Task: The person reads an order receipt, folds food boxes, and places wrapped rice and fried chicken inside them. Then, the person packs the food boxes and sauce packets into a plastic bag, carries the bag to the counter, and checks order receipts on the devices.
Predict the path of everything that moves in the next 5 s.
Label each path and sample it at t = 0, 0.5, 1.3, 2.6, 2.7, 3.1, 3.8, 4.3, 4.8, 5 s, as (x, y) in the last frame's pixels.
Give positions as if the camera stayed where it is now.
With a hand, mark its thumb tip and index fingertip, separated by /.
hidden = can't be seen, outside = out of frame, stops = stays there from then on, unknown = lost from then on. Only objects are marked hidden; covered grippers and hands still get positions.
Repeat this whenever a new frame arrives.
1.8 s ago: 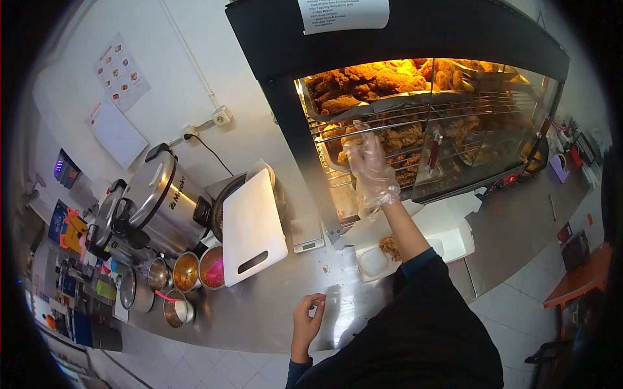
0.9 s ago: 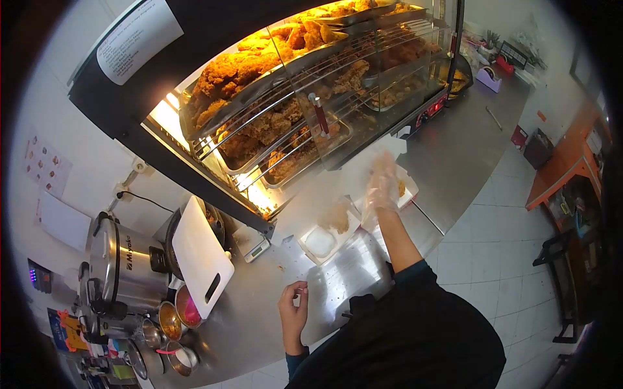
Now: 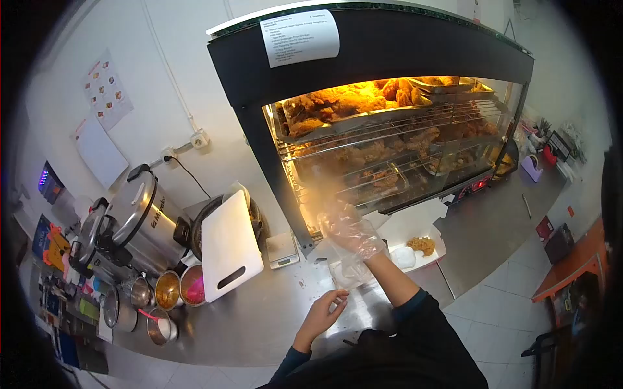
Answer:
red and white paper food box: (414, 245) (414, 245) (414, 245) (411, 249) (414, 249) (475, 235) (528, 190) (529, 179) stops
red and white paper food box: (352, 268) (352, 268) (352, 268) (349, 265) (355, 262) (427, 252) (511, 192) (514, 187) stops
fried chicken piece: (422, 245) (422, 245) (422, 245) (423, 241) (420, 242) (476, 233) (527, 191) (524, 185) stops
sliding glass warmer door: (350, 165) (355, 153) (355, 153) (355, 153) (355, 153) (355, 153) hidden hidden hidden hidden
paper order receipt: hidden hidden hidden hidden hidden hidden hidden (525, 195) (541, 183) (543, 178)
left hand: (346, 304)/(345, 290) (321, 287)/(290, 276) (259, 213)/(238, 207) (326, 267)/(316, 268) (328, 271)/(324, 270) (396, 259)/(393, 254) (496, 195)/(491, 195) (526, 192)/(522, 195) (546, 186)/(540, 185) (548, 181)/(541, 180)
right hand: (329, 221)/(328, 205) (304, 239)/(322, 212) (318, 306)/(323, 287) (429, 257)/(440, 245) (428, 259)/(437, 246) (484, 258)/(491, 240) (534, 206)/(536, 200) (525, 140)/(523, 139) (504, 132)/(504, 130) (506, 139)/(505, 136)

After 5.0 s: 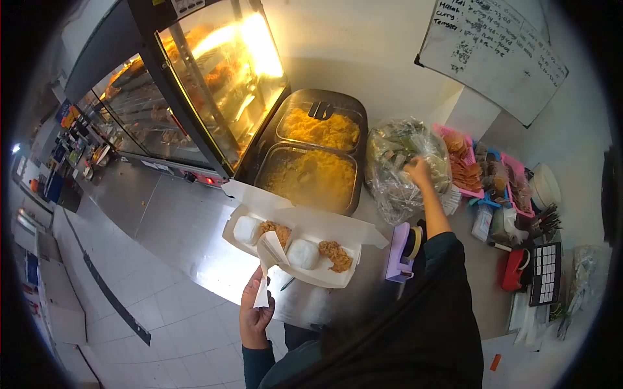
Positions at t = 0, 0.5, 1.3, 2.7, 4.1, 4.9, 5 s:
paper order receipt: (267, 267) (282, 268) (234, 213) (359, 254) (251, 254) (392, 307) (390, 316)
green pen: (288, 284) (288, 284) (288, 284) (288, 284) (283, 300) (363, 324) (365, 315)
green sauce packet: hidden (442, 169) (352, 237) (315, 244) stops
left hand: (251, 280)/(264, 265) (272, 283)/(277, 272) (267, 230)/(249, 223) (384, 286)/(380, 259) (264, 276)/(230, 241) (382, 318)/(393, 308) (386, 312)/(396, 309)
right hand: (407, 168)/(413, 163) (436, 166)/(444, 159) (346, 246)/(354, 233) unknown

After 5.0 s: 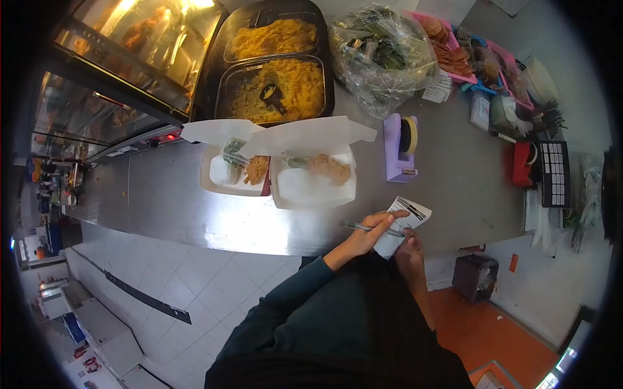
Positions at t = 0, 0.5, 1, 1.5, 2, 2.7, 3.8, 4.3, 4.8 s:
red and white paper food box: (313, 169) (313, 169) (313, 169) (313, 169) (313, 169) (313, 169) (313, 169) (313, 169) (332, 188)
fried chicken piece: (330, 168) (330, 168) (330, 168) (330, 168) (330, 168) (330, 168) (330, 168) (330, 168) (357, 187)
paper order receipt: (401, 226) (426, 203) stops
green pen: (373, 230) (381, 241) (399, 234) (408, 241) (394, 243) (398, 247) (392, 254) (398, 213) (402, 221)
green sauce packet: (295, 160) (295, 160) (295, 160) (295, 160) (295, 160) (295, 160) (295, 160) (295, 160) (321, 182)
left hand: (395, 223)/(406, 217) (407, 211)/(404, 211) (426, 206)/(424, 206) (428, 208)/(426, 208) (412, 206)/(411, 206) (424, 215)/(421, 215) (413, 215)/(412, 221) (400, 210)/(394, 208) (369, 224)/(369, 220)
right hand: (408, 237)/(403, 229) (429, 211)/(434, 191) (426, 213)/(435, 192) (425, 221)/(435, 186) (424, 222)/(435, 186) (424, 222)/(435, 185) (423, 226)/(434, 185) (424, 228)/(435, 185) (420, 230)/(435, 191)

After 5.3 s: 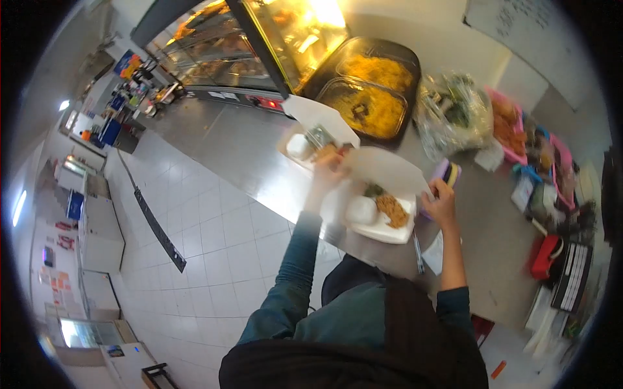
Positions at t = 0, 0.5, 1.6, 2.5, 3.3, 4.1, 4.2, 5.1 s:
red and white paper food box: (382, 202) (377, 207) (377, 213) (380, 208) (379, 196) (378, 194) (376, 190) (484, 254)
left hand: (346, 169)/(344, 159) (341, 179)/(349, 169) (353, 196)/(353, 186) (346, 218)/(362, 200) (434, 210)/(431, 209) (355, 210)/(340, 184) (344, 199)/(331, 182) (329, 175)/(315, 154)
right hand: (424, 196)/(430, 184) (420, 193)/(420, 187) (408, 218)/(412, 205) (392, 239)/(397, 214) (375, 226)/(372, 214) (370, 219)/(373, 211) (368, 212)/(374, 193) (461, 230)/(484, 209)

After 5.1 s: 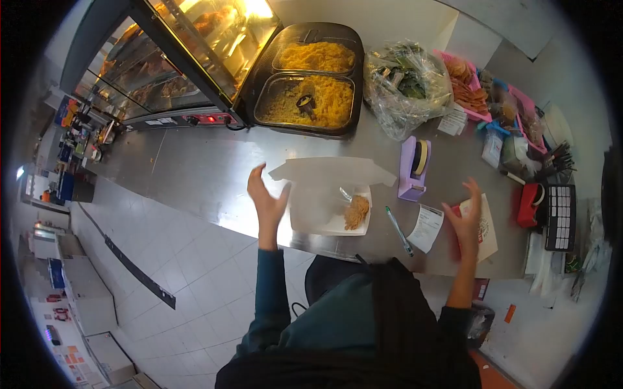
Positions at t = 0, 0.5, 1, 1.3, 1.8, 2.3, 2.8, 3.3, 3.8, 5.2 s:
red and white paper food box: (473, 230) (474, 233) (488, 231) (486, 230) (488, 236) (485, 236) (478, 230) (479, 230) (486, 230) (476, 217)
red and white paper food box: (331, 201) (331, 200) (346, 206) stops
green sauce packet: (341, 194) (341, 195) (352, 197) (353, 197) (353, 197) (353, 197) (386, 174) (422, 148) hidden hidden
left hand: (290, 186)/(269, 168) (324, 205)/(320, 192) (394, 218)/(395, 212) (463, 242)/(470, 232) (474, 223)/(479, 208) (477, 207)/(481, 199) (346, 197)/(354, 189) (416, 118)/(410, 116) (482, 217)/(491, 202) (460, 232)/(474, 219)
right hand: (443, 208)/(463, 184) (357, 190)/(357, 183) (465, 227)/(472, 217) (470, 248)/(486, 227) (492, 233)/(496, 215) (489, 238)/(496, 218) (488, 257)/(497, 252) (494, 250)/(501, 245) (500, 239)/(504, 232) (479, 240)/(491, 226)

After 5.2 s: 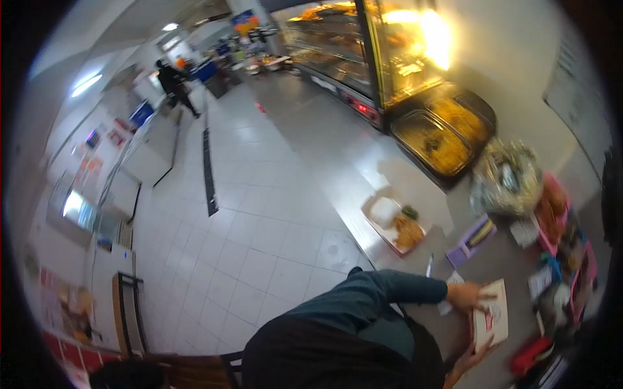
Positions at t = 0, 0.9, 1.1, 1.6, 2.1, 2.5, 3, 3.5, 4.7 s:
red and white paper food box: (399, 222) (399, 222) (399, 222) (403, 211) stops
left hand: (468, 317)/(486, 313) (488, 313)/(496, 307) (468, 298)/(478, 295) (383, 170)/(387, 166) (379, 193)/(388, 185) (382, 180)/(391, 177) (386, 190)/(391, 182) (380, 193)/(388, 181) (373, 201)/(387, 191)
right hand: (476, 339)/(494, 334) (478, 333)/(489, 327) (474, 330)/(486, 319) (436, 216)/(445, 210) (421, 225)/(421, 219) (433, 214)/(432, 207) (419, 224)/(427, 216) (424, 224)/(433, 220) (394, 235)/(411, 217)

